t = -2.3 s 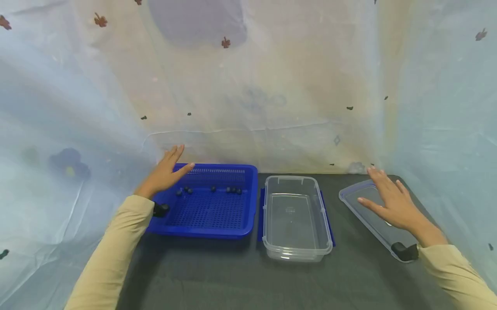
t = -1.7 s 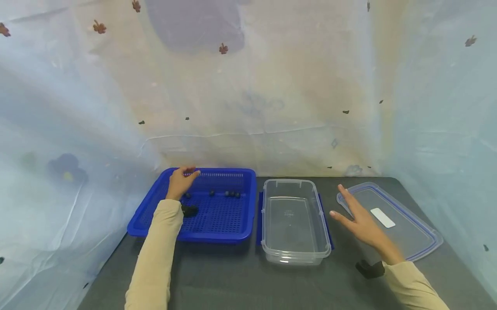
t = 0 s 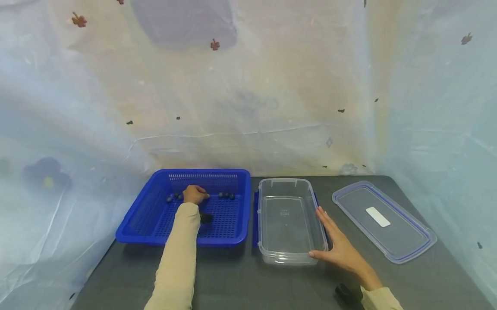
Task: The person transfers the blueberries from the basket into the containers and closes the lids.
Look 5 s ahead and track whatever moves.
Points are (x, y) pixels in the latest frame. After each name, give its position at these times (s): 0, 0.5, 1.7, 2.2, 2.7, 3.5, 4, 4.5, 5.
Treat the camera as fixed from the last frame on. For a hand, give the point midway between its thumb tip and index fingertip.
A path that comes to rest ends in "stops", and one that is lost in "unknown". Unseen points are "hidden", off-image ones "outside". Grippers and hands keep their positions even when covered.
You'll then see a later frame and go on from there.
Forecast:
blueberry: (208, 195) (207, 186) (263, 167) (297, 172) (301, 181) (300, 205) stops
left hand: (202, 195) (202, 185) (260, 169) (293, 173) (298, 180) (296, 207) (297, 207) (298, 188) (286, 165)

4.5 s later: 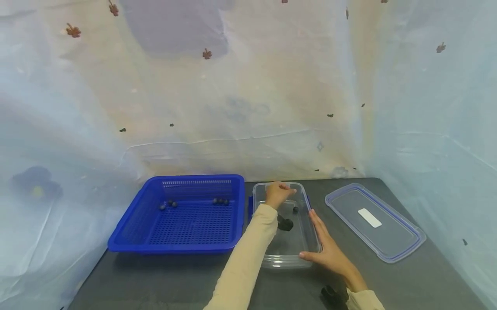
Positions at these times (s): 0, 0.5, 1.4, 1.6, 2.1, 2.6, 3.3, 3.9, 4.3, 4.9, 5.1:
blueberry: (214, 201) (214, 201) (214, 201) (214, 201) (214, 201) (216, 202) (216, 195) (221, 176) (242, 166) (278, 171) (288, 176)
left hand: (291, 191) (278, 168) (216, 169) (212, 176) (209, 193) (211, 202) (210, 195) (217, 177) (238, 168) (276, 174) (285, 178)

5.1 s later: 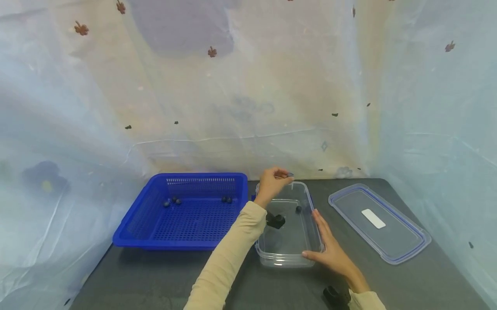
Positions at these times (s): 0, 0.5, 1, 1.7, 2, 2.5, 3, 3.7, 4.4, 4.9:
blueberry: (291, 175) (299, 184) (297, 200) (291, 208) stops
left hand: (289, 177) (295, 186) (293, 199) (290, 209) (288, 204) (292, 184) (275, 169) (233, 169) (220, 191) (220, 199)

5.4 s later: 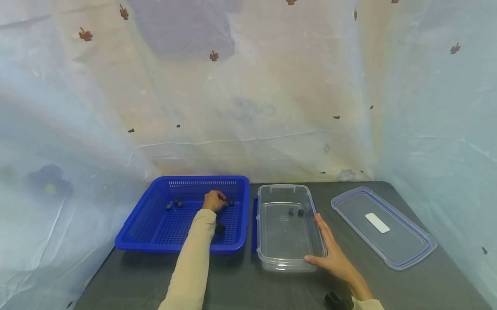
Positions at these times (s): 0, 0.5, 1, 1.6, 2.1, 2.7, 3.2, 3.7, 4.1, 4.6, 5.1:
blueberry: (226, 203) (226, 196) (227, 184) (252, 171) (286, 182) (301, 200) (299, 215) (295, 220) stops
left hand: (222, 203) (221, 197) (223, 185) (248, 172) (285, 183) (298, 202) (296, 214) (294, 220) (294, 211) (288, 187) (259, 167)

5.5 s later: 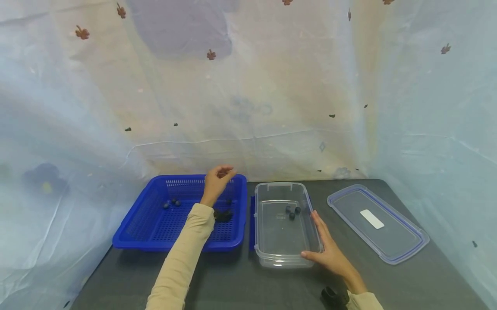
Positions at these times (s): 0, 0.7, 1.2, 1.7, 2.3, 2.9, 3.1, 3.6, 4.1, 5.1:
blueberry: (228, 201) (228, 201) (228, 201) (230, 203) (229, 201) (229, 188) (232, 185) (243, 176) (272, 178) (286, 198)
left hand: (231, 171) (224, 193) (224, 201) (225, 203) (225, 200) (224, 188) (227, 185) (239, 177) (268, 180) (282, 198)

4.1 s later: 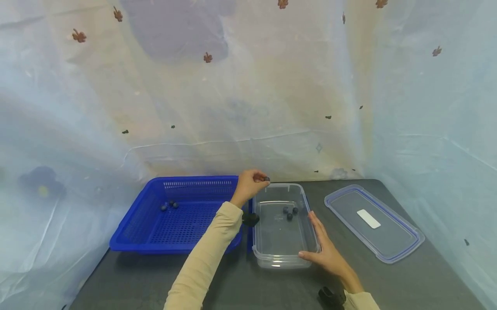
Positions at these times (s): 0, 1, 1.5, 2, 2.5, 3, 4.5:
blueberry: (269, 179) (283, 198) (282, 206) (280, 207) stops
left hand: (265, 181) (280, 199) (279, 206) (276, 211) (277, 201) (286, 182) (207, 169)

